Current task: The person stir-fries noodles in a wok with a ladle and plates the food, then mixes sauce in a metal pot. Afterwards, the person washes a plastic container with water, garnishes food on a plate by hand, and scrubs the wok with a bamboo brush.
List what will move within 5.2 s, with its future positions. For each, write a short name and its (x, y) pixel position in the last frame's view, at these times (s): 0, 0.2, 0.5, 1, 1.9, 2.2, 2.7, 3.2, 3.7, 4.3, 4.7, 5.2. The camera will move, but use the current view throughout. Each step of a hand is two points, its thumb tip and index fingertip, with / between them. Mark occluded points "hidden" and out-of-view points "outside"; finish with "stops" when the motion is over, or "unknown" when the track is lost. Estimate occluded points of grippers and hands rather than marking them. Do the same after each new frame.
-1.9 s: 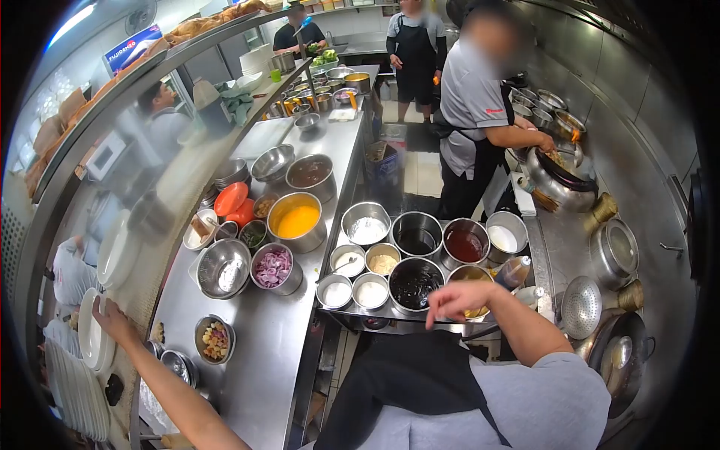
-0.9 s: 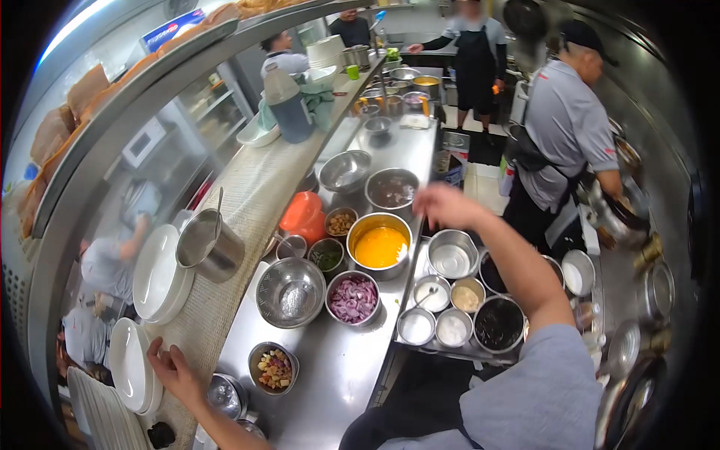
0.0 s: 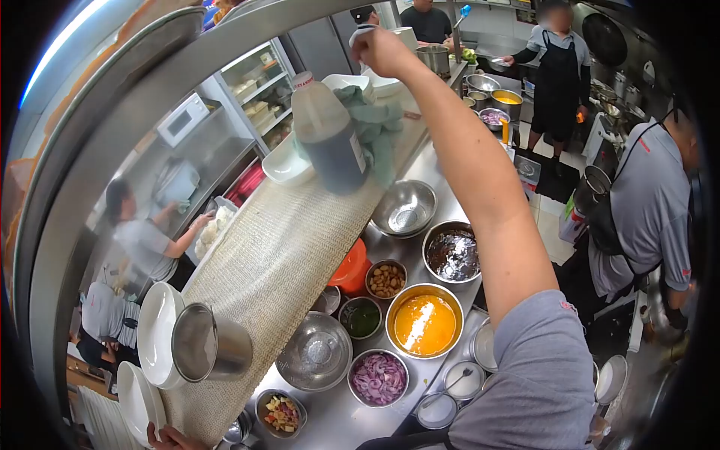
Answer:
white square bowl: (382, 80) (382, 80) (378, 78) (374, 76) (401, 49) (520, 186) hidden hidden hidden hidden hidden hidden
left hand: (167, 424)/(156, 426) (166, 422)/(158, 425) (167, 420)/(155, 423) (168, 417)/(154, 417) (166, 416)/(152, 420) (166, 427)/(152, 424) outside unknown
right hand: (360, 52)/(355, 51) (383, 71)/(374, 66) (394, 83)/(391, 81) (390, 85)/(387, 85) (420, 66)/(424, 56) (543, 223)/(553, 211) unknown

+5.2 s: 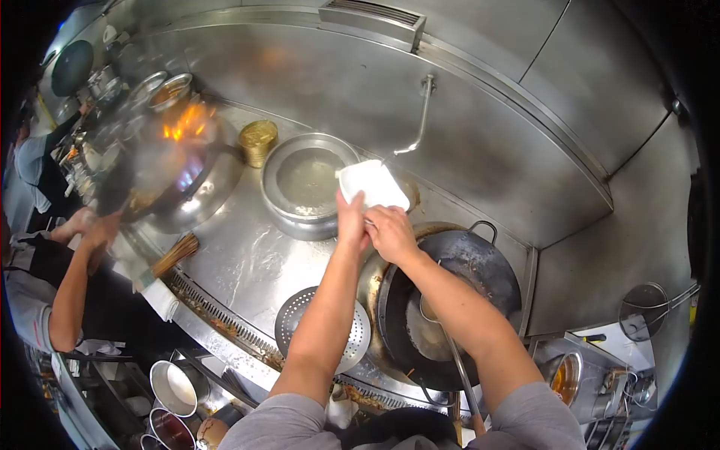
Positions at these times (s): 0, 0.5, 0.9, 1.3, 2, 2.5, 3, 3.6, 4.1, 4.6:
white square bowl: (372, 187) (358, 197) (354, 182) (347, 187) (338, 192) (338, 186) (344, 187) (342, 205) (380, 170) (357, 185)
left hand: (360, 191)/(347, 180) (340, 194)/(339, 186) (327, 185)/(330, 177) (320, 184)/(324, 176) (317, 192)/(322, 186) (307, 186)/(314, 182) (330, 196)/(319, 184) (319, 201)/(323, 196) (391, 173)/(382, 155) (342, 178)/(337, 178)
right hand: (375, 219)/(377, 209) (365, 206)/(367, 199) (337, 213)/(332, 197) (354, 220)/(349, 208) (362, 206)/(357, 196) (354, 218)/(348, 211) (339, 227)/(334, 220) (360, 212)/(354, 206) (378, 188)/(375, 180) (358, 221)/(351, 211)

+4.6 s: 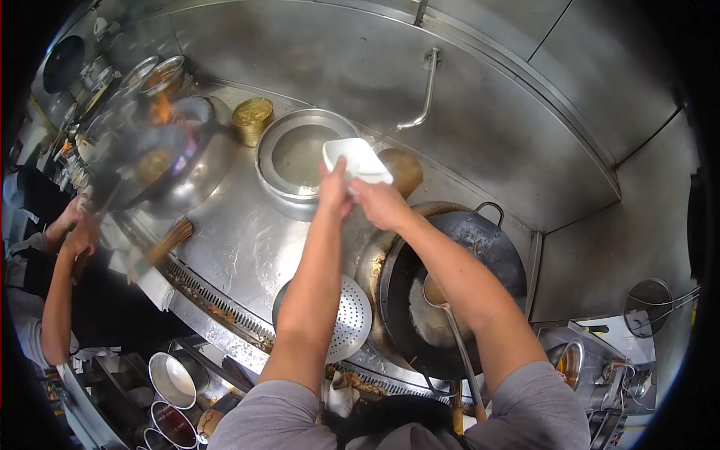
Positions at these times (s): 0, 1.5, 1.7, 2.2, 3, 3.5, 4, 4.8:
white square bowl: (358, 162) (347, 181) (348, 168) (383, 170) (359, 169) (349, 148) (345, 166) (325, 295)
left hand: (341, 154)/(335, 155) (322, 163)/(335, 166) (335, 173)/(330, 168) (368, 161)/(378, 139) (334, 164)/(329, 153) (322, 148)/(323, 142) (330, 174)/(328, 157) (304, 318)/(324, 289)
right hand: (358, 201)/(351, 191) (377, 210)/(364, 200) (358, 205)/(352, 201) (390, 175)/(398, 165) (369, 189)/(367, 183) (343, 188)/(333, 175) (373, 193)/(367, 186) (542, 379)/(540, 364)

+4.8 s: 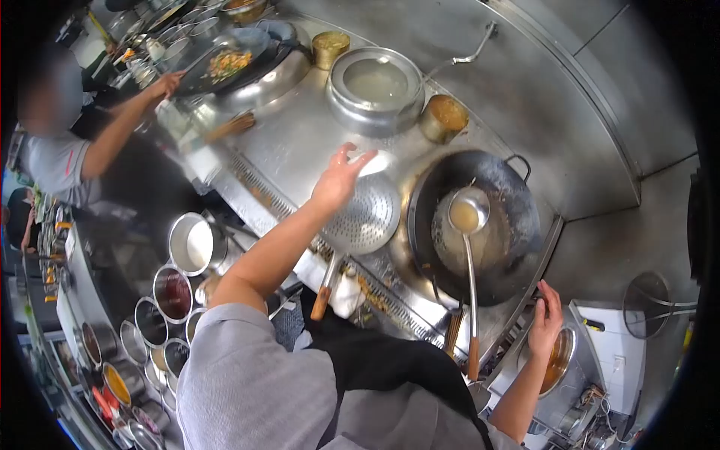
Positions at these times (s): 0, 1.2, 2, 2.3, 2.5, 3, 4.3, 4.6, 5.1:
white square bowl: (370, 164) (345, 205) stops
perforated metal skimmer with wooden handle: (360, 213) (357, 214) (341, 202) stops
left hand: (347, 179)/(373, 154) (324, 288)/(309, 268) (305, 387)/(301, 373) (274, 446)/(272, 445) (257, 430)/(259, 430) (214, 429)/(203, 418) unknown
right hand: (543, 300)/(543, 284) (478, 418)/(479, 410) (403, 406)/(394, 401) (368, 381)/(362, 377) (389, 371)/(387, 369) (319, 395)/(315, 388) (294, 372)/(296, 366) (289, 372)/(291, 364) (291, 378)/(288, 368)

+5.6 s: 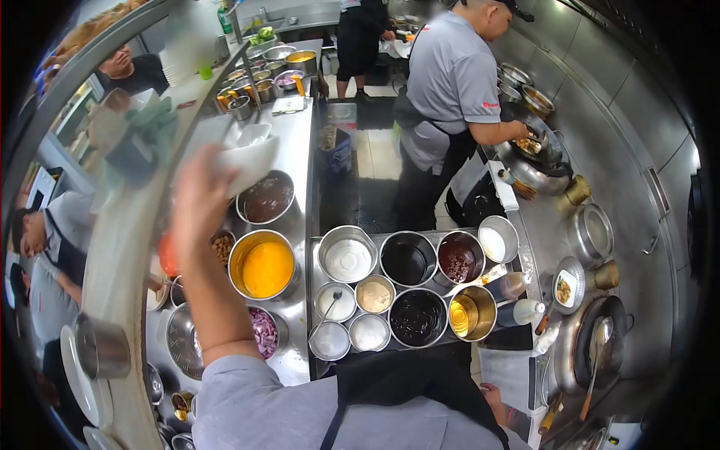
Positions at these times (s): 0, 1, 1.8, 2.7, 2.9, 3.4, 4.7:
white square bowl: (565, 288) (565, 288) (565, 288) (565, 288) (565, 288) (566, 289) (560, 387)
long metal ladle with wooden handle: (603, 331) (603, 331) (603, 331) (602, 330) (597, 333) (607, 352) (604, 345)
left hand: (233, 169)/(224, 152) (307, 152)/(306, 149) (455, 388)/(456, 383) (570, 315)/(567, 314) (566, 303)/(562, 301) (558, 292)/(553, 287) (543, 394)/(539, 387)
right hand: (482, 391)/(481, 382) (468, 442)/(472, 433) outside/(543, 441) (585, 400)/(595, 390) (580, 408)/(595, 394) (584, 417)/(597, 404) (582, 389)/(584, 388)

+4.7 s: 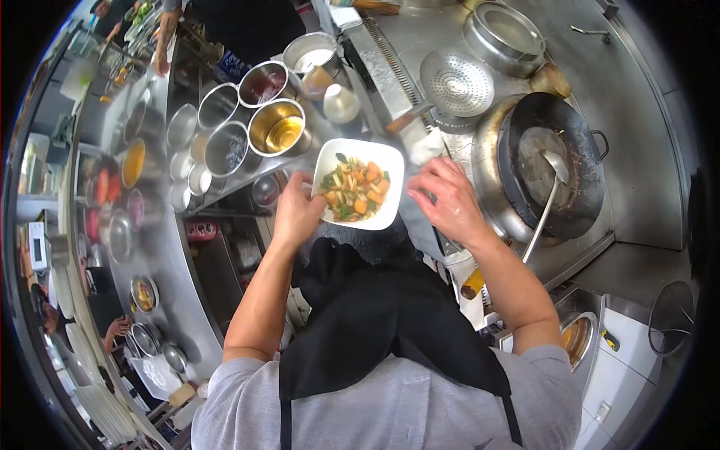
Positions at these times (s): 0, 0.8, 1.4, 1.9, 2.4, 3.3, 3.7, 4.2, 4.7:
white square bowl: (358, 184) (240, 262) (290, 240) (300, 257) (249, 274) (227, 286) hidden hidden hidden
long metal ladle with wooden handle: (556, 166) (556, 166) (556, 166) (556, 166) (556, 166) (556, 166) (556, 166) (556, 166) (584, 124)
piece of stir-fried vegetable: hidden hidden (266, 231) (228, 318) hidden hidden hidden hidden hidden
left hand: (319, 194)/(312, 183) (222, 254)/(220, 240) (261, 247)/(258, 233) (275, 275)/(272, 266) (243, 295)/(238, 291) (257, 297)/(252, 292) (272, 248)/(275, 241) (299, 215)/(299, 207) (393, 137)/(400, 123)
right hand: (415, 191)/(416, 187) (243, 245)/(239, 237) (272, 236)/(274, 223) (240, 322)/(220, 308) (151, 288)/(150, 290) (406, 280)/(405, 266) (421, 255)/(433, 255) (461, 282)/(472, 256) (532, 233)/(553, 220)

